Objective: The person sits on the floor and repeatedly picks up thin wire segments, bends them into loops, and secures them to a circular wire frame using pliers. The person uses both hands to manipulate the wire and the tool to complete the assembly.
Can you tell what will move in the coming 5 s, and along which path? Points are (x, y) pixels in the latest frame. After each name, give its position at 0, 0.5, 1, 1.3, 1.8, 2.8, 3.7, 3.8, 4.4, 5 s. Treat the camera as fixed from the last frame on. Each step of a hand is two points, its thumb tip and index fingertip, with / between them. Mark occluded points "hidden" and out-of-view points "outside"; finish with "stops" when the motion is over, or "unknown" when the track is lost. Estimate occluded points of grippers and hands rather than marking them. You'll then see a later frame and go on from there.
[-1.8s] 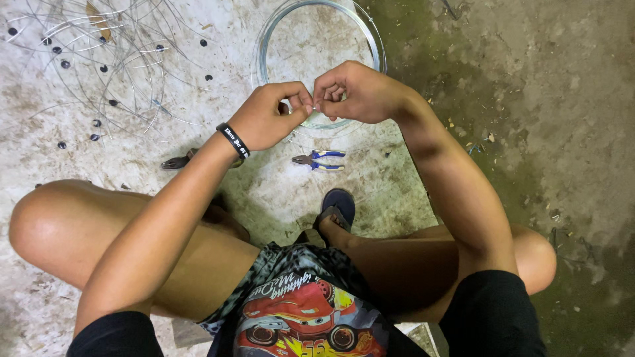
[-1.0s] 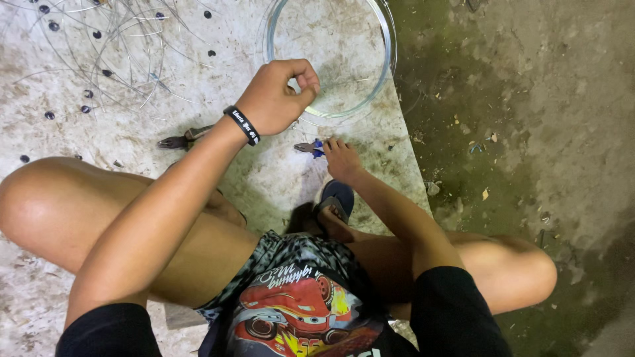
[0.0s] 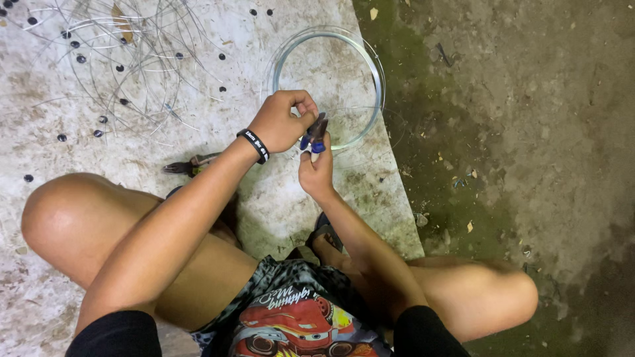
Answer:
blue-handled pliers: (316, 136) (324, 126) (325, 125) (323, 125) (323, 124) (325, 126) (316, 128) (313, 127) (294, 137) (296, 140)
thin wire segment: (349, 108) (350, 109) (351, 109) (351, 108) (351, 107) (352, 110) (342, 113) (345, 109) (332, 104) (335, 107)
left hand: (313, 115)/(312, 115) (312, 118)/(311, 116) (313, 118)/(311, 117) (312, 117)/(311, 115) (312, 116)/(310, 115) (314, 118)/(311, 116) (293, 99)/(289, 97) (288, 101)/(291, 106) (289, 109)/(294, 94) (294, 118)/(294, 121)
right hand: (306, 151)/(309, 130) (314, 142)/(315, 126) (313, 141)/(315, 126) (313, 142)/(314, 127) (311, 141)/(312, 131) (309, 138)/(309, 126) (299, 131)/(304, 133) (298, 132)/(299, 125) (282, 147)/(289, 146) (288, 148)/(291, 140)

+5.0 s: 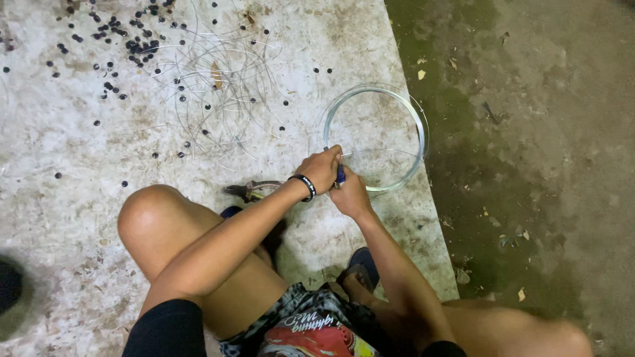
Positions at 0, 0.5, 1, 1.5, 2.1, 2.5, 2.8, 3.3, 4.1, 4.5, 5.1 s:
blue-handled pliers: (339, 174) (328, 191) (336, 238) stops
thin wire segment: (377, 150) (375, 126) (374, 125) (370, 120) (394, 122) (387, 122) (369, 136) (352, 138) (358, 136) (362, 136) (356, 135)
left hand: (339, 156)/(339, 158) (328, 134)/(329, 137) (328, 131)/(327, 138) (317, 114)/(319, 122) (240, 38)/(246, 32) (324, 102)/(340, 99) (317, 102)/(332, 93) (304, 91)/(311, 81) (312, 86)/(297, 79) (310, 84)/(298, 80) (313, 88)/(301, 83)
right hand: (331, 182)/(334, 176) (328, 201)/(326, 188) (347, 173)/(354, 160) (389, 131)/(385, 124) (404, 132)/(399, 127) (390, 130)/(385, 129) (374, 139)/(369, 136) (356, 149)/(349, 140) (365, 149)/(357, 141) (367, 145)/(357, 137) (359, 141)/(350, 139)

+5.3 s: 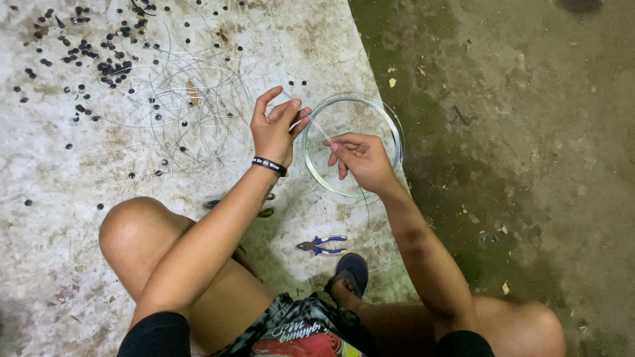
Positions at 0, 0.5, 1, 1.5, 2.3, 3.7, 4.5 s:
thin wire segment: (330, 143) (332, 146) (331, 148) (333, 147) (326, 140) (315, 126) (309, 124)
left hand: (295, 103)/(280, 91) (299, 102)/(282, 85) (299, 101)/(282, 85) (305, 106)/(288, 86) (303, 109)/(294, 99) (306, 113)/(303, 107) (286, 100)/(282, 95)
right hand: (332, 148)/(324, 145) (333, 150)/(323, 148) (332, 153)/(324, 152) (334, 152)/(325, 151) (336, 157)/(329, 159) stops

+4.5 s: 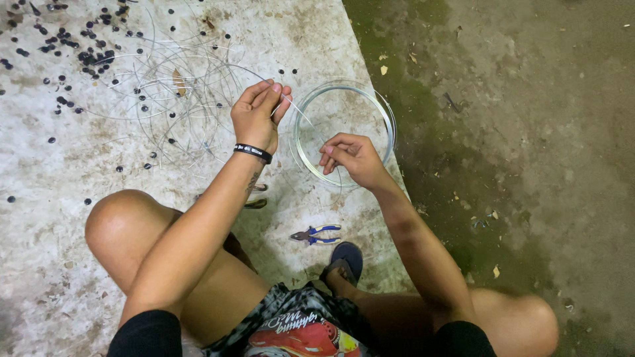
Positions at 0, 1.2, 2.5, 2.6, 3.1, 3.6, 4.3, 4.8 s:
blue-handled pliers: (316, 235) (316, 235) (316, 235) (316, 235) (316, 235) (308, 237) (300, 190) (327, 171)
thin wire segment: (301, 112) (311, 107) (320, 155) (323, 157) (317, 159) (351, 158) (349, 151) (355, 162)
left hand: (276, 88)/(272, 83) (292, 94)/(286, 98) (309, 152)/(306, 148) (304, 151)/(298, 149) (297, 153)/(291, 151) (321, 146)/(318, 145) (318, 144)/(314, 146) (324, 152)/(319, 152)
right hand: (329, 149)/(323, 152) (338, 143)/(337, 145) outside outside outside (318, 237)/(314, 225) (293, 197)/(293, 180) (314, 176)/(324, 154)

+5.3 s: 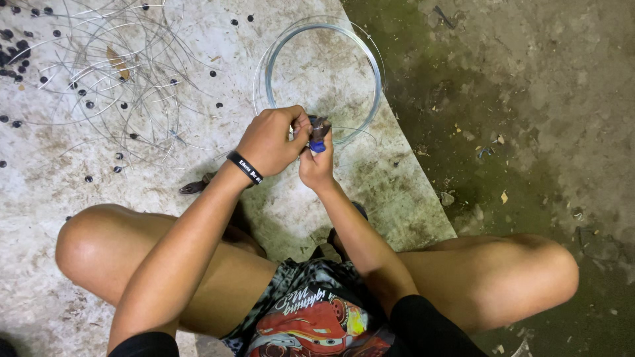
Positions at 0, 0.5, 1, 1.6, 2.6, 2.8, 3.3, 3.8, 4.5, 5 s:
blue-handled pliers: (317, 138) (317, 138) (317, 138) (319, 138) (319, 131) (317, 132) (302, 134) (297, 137) (284, 170) (293, 193)
thin wire segment: (345, 128) (346, 127) (346, 127) (348, 127) (347, 119) (347, 119) (340, 121) (339, 120) (333, 101) (320, 91)
left hand: (307, 128)/(302, 129) (306, 127)/(301, 128) (307, 128)/(302, 129) (308, 131)/(303, 131) (305, 128)/(297, 125) (301, 117)/(296, 116) (279, 96)/(277, 93) (296, 128)/(298, 118) (282, 111)/(285, 105) (268, 104)/(272, 99)
right hand: (304, 138)/(304, 127) (304, 139)/(305, 123) (304, 138)/(305, 122) (296, 132)/(295, 123) (298, 131)/(298, 130) (297, 131)/(300, 132) (284, 136)/(292, 139) (278, 144)/(288, 128) (281, 176)/(283, 161) (310, 123)/(311, 116)

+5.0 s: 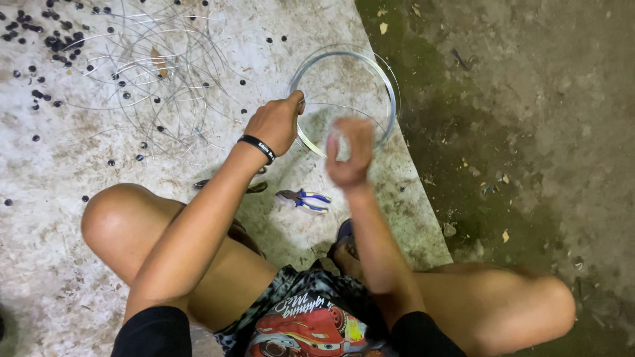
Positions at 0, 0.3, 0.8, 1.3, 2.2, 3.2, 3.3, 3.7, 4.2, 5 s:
thin wire segment: (342, 107) (343, 112) (348, 121) (348, 122) (346, 109) (309, 128) (308, 128) (303, 132) (301, 140) (301, 143)
left hand: (294, 112)/(298, 108) (295, 112)/(301, 108) (290, 102)/(303, 96) (295, 101)/(310, 95) (263, 56)/(280, 62) (315, 100)/(328, 93) (310, 104)/(322, 98) (306, 104)/(309, 75) (309, 101)/(312, 83) (310, 104)/(309, 81)
right hand: (331, 132)/(333, 126) (347, 123)/(345, 110) (357, 126)/(355, 124) (358, 129)/(354, 127) (345, 127)/(340, 125) (303, 143)/(303, 137) (303, 144)/(301, 136) (301, 145)/(299, 139) (300, 148)/(296, 142) (301, 150)/(296, 147)

